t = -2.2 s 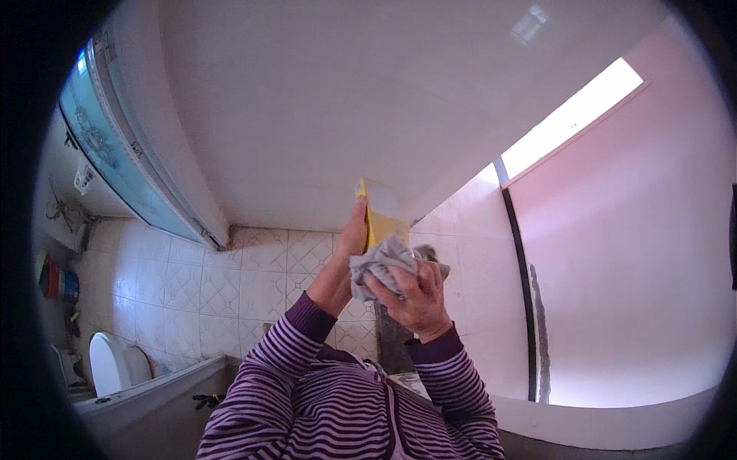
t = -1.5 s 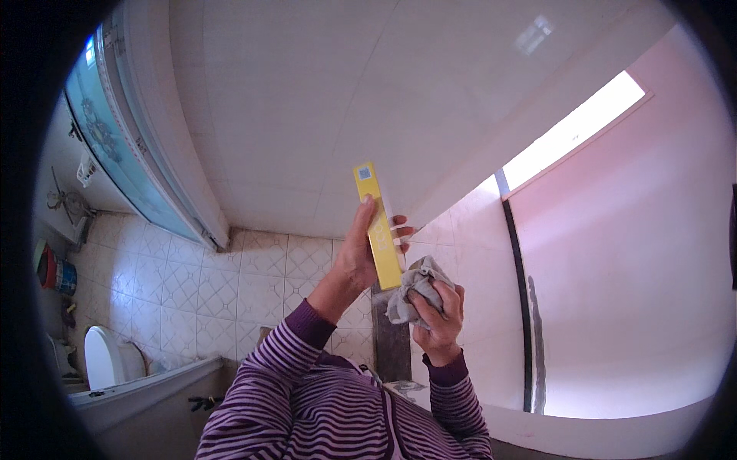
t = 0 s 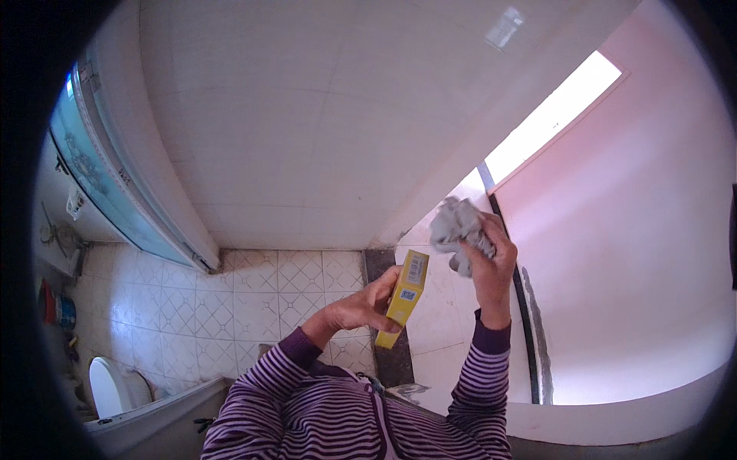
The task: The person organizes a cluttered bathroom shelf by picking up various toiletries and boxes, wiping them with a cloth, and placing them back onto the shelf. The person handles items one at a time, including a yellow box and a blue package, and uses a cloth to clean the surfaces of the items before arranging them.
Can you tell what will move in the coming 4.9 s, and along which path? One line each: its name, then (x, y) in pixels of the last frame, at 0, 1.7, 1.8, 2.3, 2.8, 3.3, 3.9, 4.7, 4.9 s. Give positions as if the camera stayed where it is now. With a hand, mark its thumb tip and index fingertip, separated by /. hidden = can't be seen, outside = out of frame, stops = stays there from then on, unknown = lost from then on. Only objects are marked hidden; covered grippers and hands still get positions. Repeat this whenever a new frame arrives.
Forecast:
yellow carton box: (402, 299) (368, 250) (378, 255) (373, 244) (429, 298) (478, 360) (511, 306) (511, 283) (511, 291)
grey cleaning cloth: (458, 230) (413, 301) (439, 250) (430, 317) (455, 327) (442, 394) (436, 362) (444, 350) (444, 357)
left hand: (401, 332)/(419, 278) (335, 228)/(384, 229) (347, 232)/(394, 237) (343, 220)/(393, 223) (422, 274)/(454, 285) (477, 328)/(492, 354) (459, 327)/(465, 318) (465, 319)/(470, 309) (465, 330)/(471, 318)
right hand: (461, 241)/(464, 215) (429, 300)/(420, 276) (444, 272)/(444, 241) (446, 321)/(439, 293) (446, 341)/(473, 305) (468, 382)/(493, 366) (563, 301)/(552, 286) (576, 271)/(555, 251) (571, 279)/(555, 258)

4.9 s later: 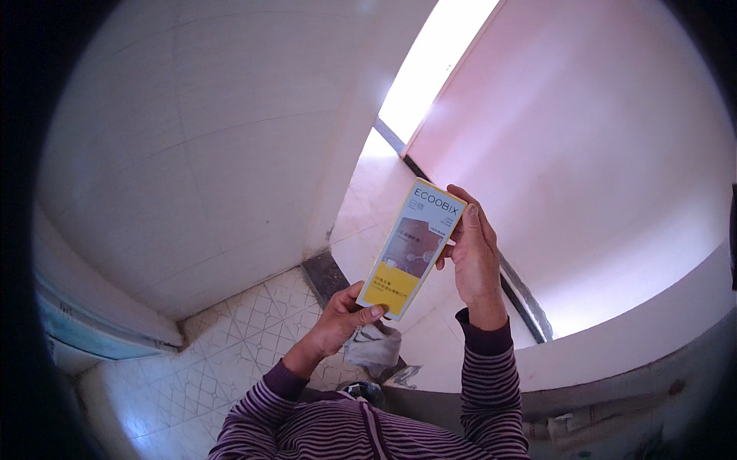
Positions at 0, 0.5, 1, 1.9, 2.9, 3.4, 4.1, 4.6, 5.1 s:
yellow carton box: (411, 248) (528, 295) hidden hidden hidden hidden hidden hidden hidden
grey cleaning cloth: (373, 347) (444, 380) outside (652, 458) (653, 437) (662, 433) outside (517, 459) outside
left hand: (382, 311)/(387, 294) (457, 341)/(464, 318) (625, 447)/(635, 436) unknown
right hand: (475, 205)/(449, 191) (492, 329)/(518, 296) unknown

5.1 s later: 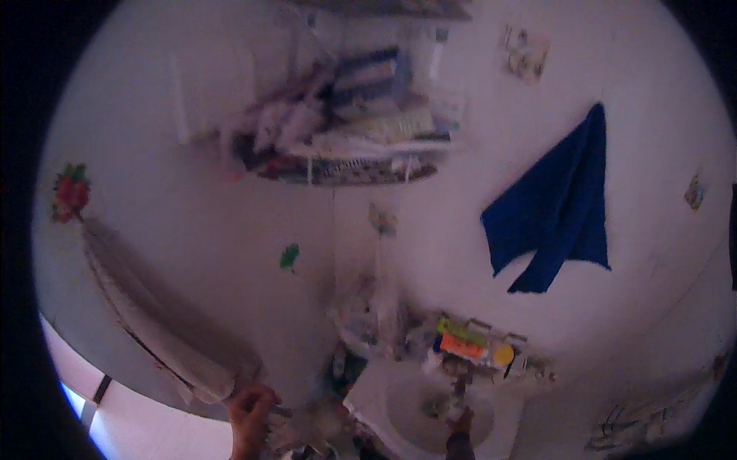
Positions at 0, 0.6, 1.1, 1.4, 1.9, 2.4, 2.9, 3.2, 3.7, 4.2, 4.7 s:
grey cleaning cloth: (302, 435) (286, 437) (356, 436) (382, 442) (394, 427) (381, 433) (326, 453) (168, 162) outside outside (282, 20)
white cup with toothbrush: (455, 412) (450, 408) (445, 405) (447, 409) (451, 414) (463, 426) (534, 368) (565, 28) outside outside outside
translucent yellowish cup with toothbrush: (434, 408) (434, 408) (434, 408) (434, 408) (437, 407) (430, 412) (403, 392) outside hidden outside outside
left hand: (267, 398)/(268, 396) (257, 409)/(260, 391) (349, 412)/(349, 403) (417, 428)/(423, 410) (428, 418)/(432, 410) (418, 429)/(423, 424) (385, 402)/(360, 382) outside unknown
right hand: (446, 417)/(460, 408) (444, 395)/(454, 386) (433, 416)/(444, 406) (438, 418)/(443, 419) (438, 422)/(442, 424) (453, 442)/(459, 442) (538, 373)/(561, 361) outside/(605, 10) unknown

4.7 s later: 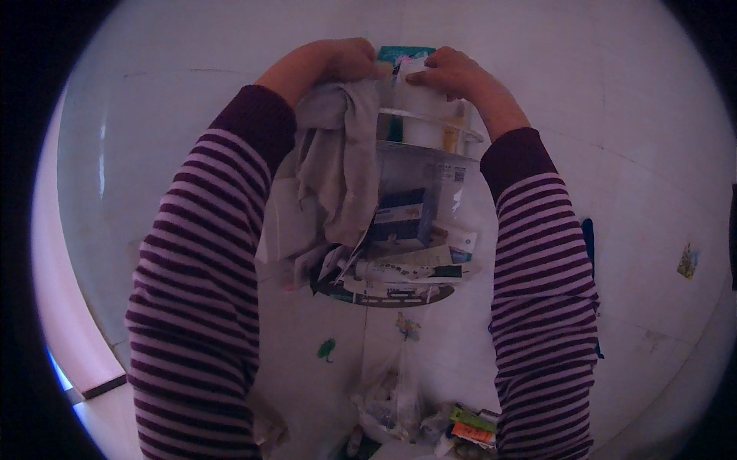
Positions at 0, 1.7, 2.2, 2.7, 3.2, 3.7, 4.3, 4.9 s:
grey cleaning cloth: (339, 155) hidden hidden hidden hidden outside (313, 413) (337, 372)
bunch of flat sachets: (336, 262) (336, 262) (336, 262) (336, 262) (336, 262) (336, 262) (332, 250) (331, 239)

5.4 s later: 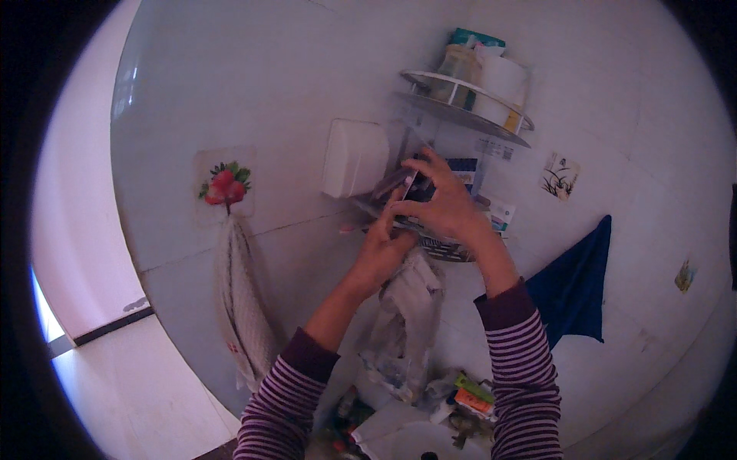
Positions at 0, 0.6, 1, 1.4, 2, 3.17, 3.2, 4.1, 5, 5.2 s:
grey cleaning cloth: (405, 305) (393, 298) (398, 296) (397, 289) (403, 286) (401, 321) (404, 336) outside (386, 441) (385, 418)
bunch of flat sachets: (409, 187) (406, 189) (415, 187) (421, 187) (422, 188) (452, 206) (459, 214) outside outside outside
left hand: (413, 236)/(403, 189) (397, 230)/(372, 191) (411, 222)/(391, 185) (427, 220)/(408, 175) (424, 218)/(407, 172) (423, 233)/(417, 171) (431, 245)/(429, 181) outside (386, 419)/(386, 418) (373, 402)/(371, 403)
right hand: (396, 210)/(409, 163) (399, 198)/(417, 172) (408, 189)/(422, 171) (415, 175)/(426, 167) (436, 218)/(415, 163) (447, 220)/(457, 179) (457, 234)/(469, 192) outside outside outside

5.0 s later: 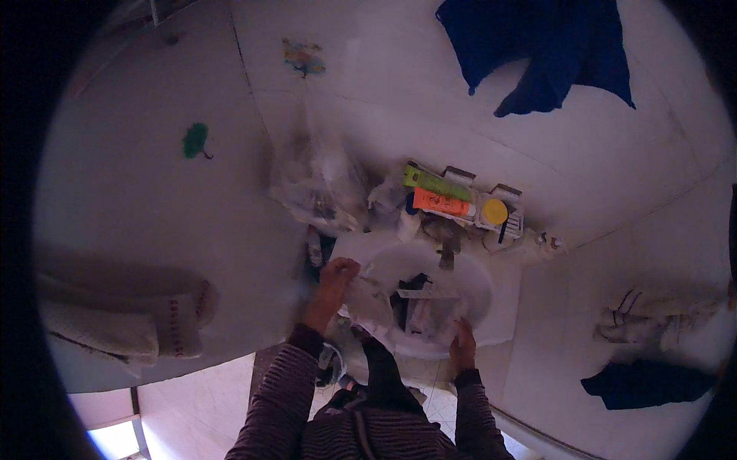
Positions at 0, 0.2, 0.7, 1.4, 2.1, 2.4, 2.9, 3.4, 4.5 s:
grey cleaning cloth: (368, 301) (356, 266) (367, 276) stops
left hand: (357, 270)/(357, 267) (335, 252)/(334, 252) (351, 262)/(341, 255) (319, 285)/(308, 269) (299, 317)/(289, 303) (262, 323)/(244, 303) (195, 399)/(130, 317) (220, 398)/(160, 320) (329, 294)/(322, 272)
right hand: (455, 336)/(455, 321) (459, 334)/(461, 320) (472, 272)/(475, 261) unknown

